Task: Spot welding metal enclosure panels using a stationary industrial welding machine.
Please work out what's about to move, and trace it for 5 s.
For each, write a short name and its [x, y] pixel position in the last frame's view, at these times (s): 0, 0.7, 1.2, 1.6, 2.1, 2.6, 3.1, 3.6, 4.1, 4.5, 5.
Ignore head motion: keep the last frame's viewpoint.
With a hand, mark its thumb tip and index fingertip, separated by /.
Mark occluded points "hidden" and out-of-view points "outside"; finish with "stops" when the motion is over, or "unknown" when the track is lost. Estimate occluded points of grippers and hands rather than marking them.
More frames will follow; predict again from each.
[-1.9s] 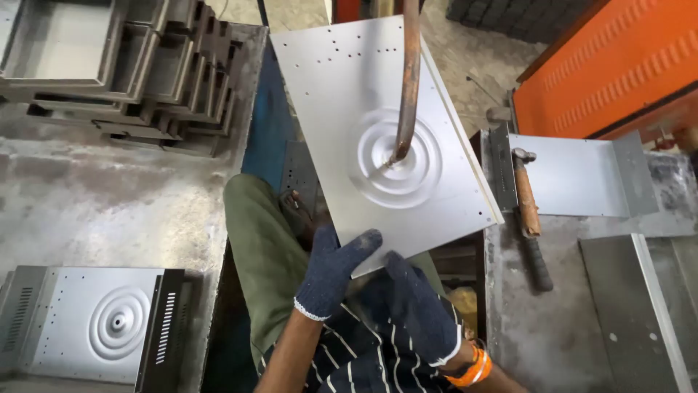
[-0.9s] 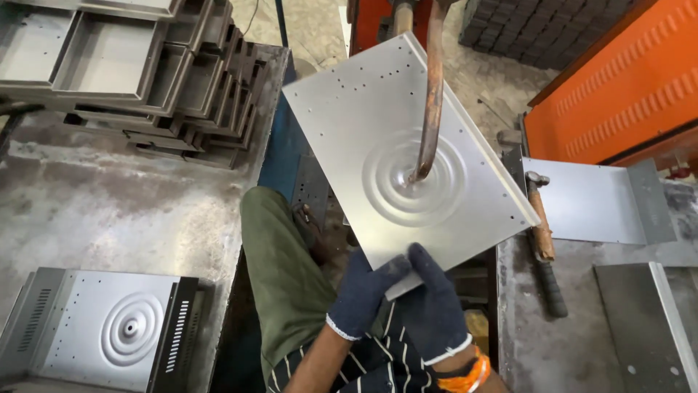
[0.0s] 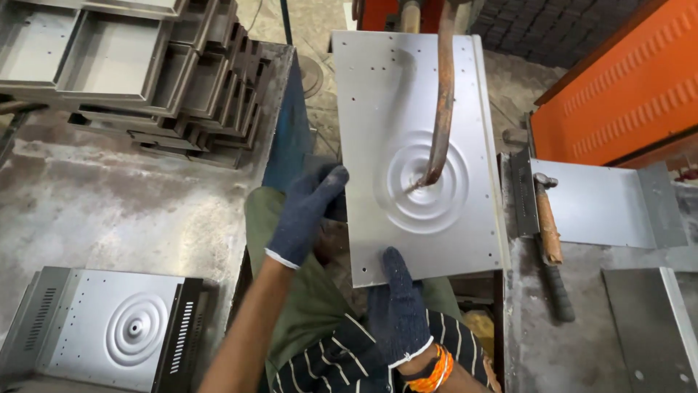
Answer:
narrow flanged metal side panel: [98, 3] [98, 3] [98, 3] outside [197, 9] [142, 108] [286, 295] [316, 274] [243, 176] [300, 220] [334, 212]
left hand: [335, 173]/[345, 167] [312, 161]/[316, 162] [196, 34]/outside [211, 38]/outside [204, 67]/[209, 66] [202, 133]/[202, 131] [217, 231]/[212, 231] [244, 264]/[237, 269] [287, 208]/[289, 217] [306, 216]/[316, 228] [314, 196]/[342, 196]
right hand: [379, 283]/[387, 252] [428, 247]/[436, 226] [428, 258]/[429, 232] [426, 260]/[432, 243] [421, 252]/[418, 231] [420, 250]/[423, 230] [420, 247]/[412, 225] [421, 254]/[419, 231] [427, 257]/[423, 238] [425, 256]/[411, 235] [403, 292]/[409, 266]

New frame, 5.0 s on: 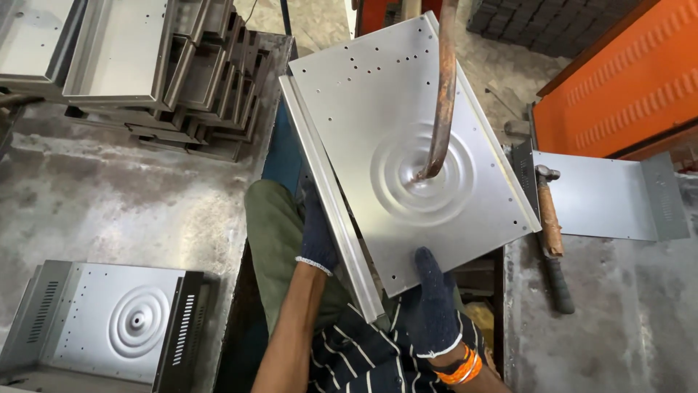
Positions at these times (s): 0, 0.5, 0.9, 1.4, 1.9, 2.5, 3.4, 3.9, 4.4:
metal enclosure panel with embossed rings: [414, 153] [406, 149] [408, 144] [411, 147] [408, 148] [467, 88] [465, 80] [418, 125] [397, 126]
narrow flanged metal side panel: [329, 199] [322, 171] [325, 163] [330, 164] [322, 156] [386, 86] [390, 85] [343, 158] [352, 192]
left hand: [310, 186]/[339, 185] [304, 160]/[334, 149] [346, 200]/[318, 161] [370, 211]/[335, 167] [347, 209]/[336, 181] [405, 120]/[380, 70] [409, 116]/[381, 70] [398, 211]/[391, 182] [413, 212]/[338, 194]
right hand: [402, 278]/[407, 252] [395, 268]/[400, 243] [409, 248]/[406, 233] [423, 277]/[430, 243] [519, 194]/[504, 176] [508, 169]/[514, 148] [511, 152]/[519, 131] [518, 139]/[518, 130] [475, 208]/[469, 192]

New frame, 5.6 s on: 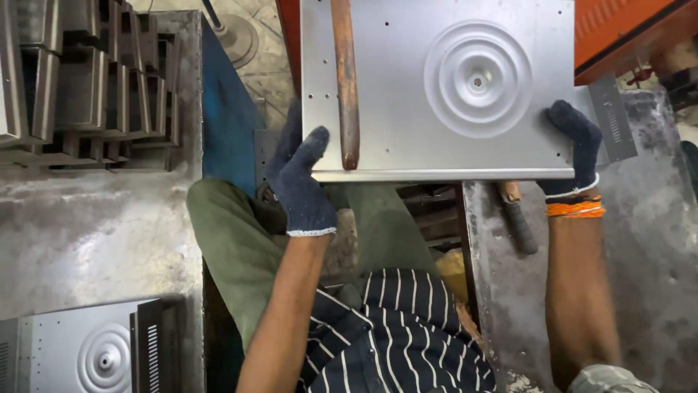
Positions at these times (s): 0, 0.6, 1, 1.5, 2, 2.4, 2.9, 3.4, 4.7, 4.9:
metal enclosure panel with embossed rings: [438, 79] [443, 70] [439, 70] [437, 69] [449, 73] [453, 66] [415, 78] [387, 78] [287, 87] [273, 79]
narrow flanged metal side panel: [442, 176] [452, 166] [441, 164] [439, 164] [456, 168] [464, 162] [424, 170] [406, 168] [300, 183] [283, 179]
left hand: [319, 137]/[298, 103] [322, 130]/[304, 96] [332, 188]/[297, 94] [336, 177]/[303, 100] [365, 187]/[310, 114] [369, 186]/[315, 118] [324, 190]/[278, 124] [314, 190]/[268, 132] [212, 192]/[143, 150] [193, 187]/[129, 144]
right hand: [524, 142]/[551, 116] [572, 96]/[567, 91] [533, 117]/[555, 93] [532, 118]/[556, 95] [549, 112]/[564, 95] [587, 84]/[578, 78] [527, 113]/[529, 100] [500, 116]/[517, 89] [413, 101]/[393, 86] [407, 107]/[399, 91]

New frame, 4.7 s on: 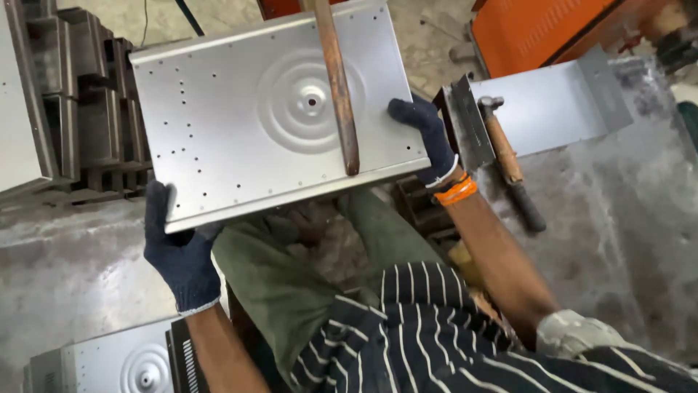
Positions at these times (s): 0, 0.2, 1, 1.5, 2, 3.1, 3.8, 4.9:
metal enclosure panel with embossed rings: [278, 111] [265, 106] [245, 117] [244, 101] [248, 112] [383, 130] [396, 148] [415, 142]
narrow flanged metal side panel: [300, 198] [284, 196] [259, 207] [256, 190] [256, 200] [327, 188] [324, 167] [344, 171]
left hand: [221, 216]/[154, 185] [202, 213]/[141, 181] [118, 231]/[106, 182] [105, 206]/[108, 158] [106, 220]/[112, 168] [301, 154]/[298, 153] [321, 124]/[321, 120] [325, 115]/[336, 118]
right hand: [395, 110]/[376, 98] [391, 116]/[382, 102] [374, 121]/[355, 107] [365, 106]/[350, 98] [363, 132]/[354, 117] [424, 147]/[394, 148] [371, 125]/[384, 129] [374, 112]/[407, 128]

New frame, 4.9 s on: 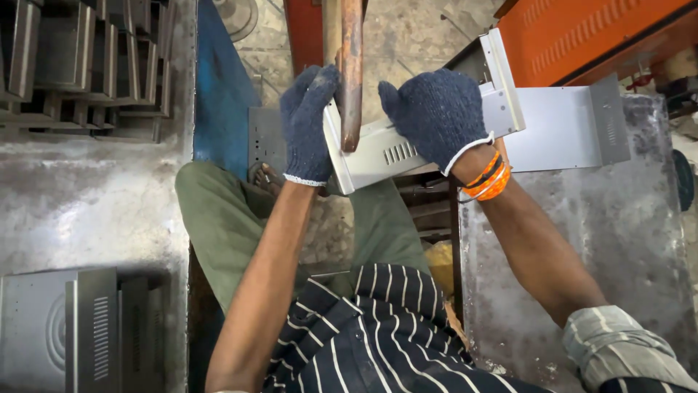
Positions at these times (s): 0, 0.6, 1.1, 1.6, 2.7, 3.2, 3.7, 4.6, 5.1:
metal enclosure panel with embossed rings: [420, 131] [417, 111] [415, 109] [417, 114] [423, 129] [414, 195] [389, 202] [269, 151] [263, 116]
narrow flanged metal side panel: [337, 147] [331, 120] [329, 121] [331, 130] [335, 148] [322, 208] [386, 186] [366, 180] [367, 151]
left hand: [328, 80]/[339, 87] [321, 46]/[335, 65] [319, 49]/[330, 66] [322, 60]/[331, 71] [323, 76]/[333, 89] [271, 135]/[313, 127] [231, 218]/[239, 209] [340, 131]/[315, 141] [334, 94]/[310, 108]
right hand: [383, 88]/[414, 114] [378, 61]/[408, 89] [378, 67]/[408, 88] [380, 73]/[410, 97] [381, 93]/[415, 120] [391, 169]/[409, 172] [490, 200]/[470, 193] [378, 105]/[366, 120] [368, 86]/[366, 66]

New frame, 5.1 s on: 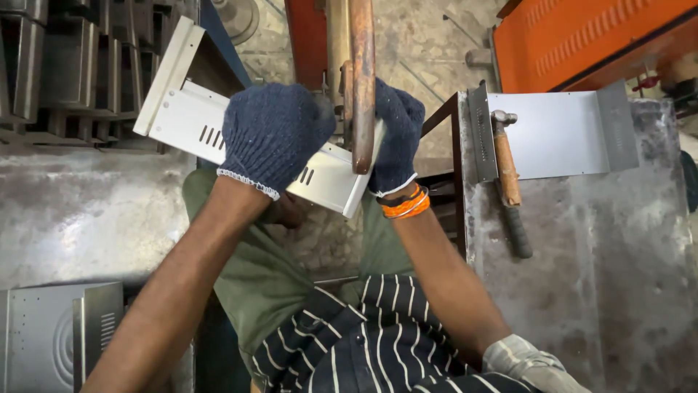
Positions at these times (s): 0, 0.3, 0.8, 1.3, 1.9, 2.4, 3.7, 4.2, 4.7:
metal enclosure panel with embossed rings: [260, 136] [267, 135] [271, 136] [282, 125] [282, 112] [278, 122] [697, 293] [664, 266] outside
narrow flanged metal side panel: [364, 169] [369, 164] [371, 166] [379, 148] [378, 142] [372, 160] outside [604, 270] [650, 311]
left hand: [330, 114]/[307, 127] [332, 111]/[308, 120] [341, 118]/[310, 124] [345, 89]/[317, 104] [350, 89]/[326, 93] [344, 98]/[321, 106] [607, 373]/[616, 325] [530, 257]/[524, 259] [436, 208]/[442, 212]
right hand: [365, 105]/[362, 85] [361, 103]/[362, 83] [365, 102]/[368, 82] [362, 88]/[363, 67] [389, 65]/[383, 89] [381, 94]/[378, 88] outside [576, 215]/[593, 230] [432, 221]/[439, 206]

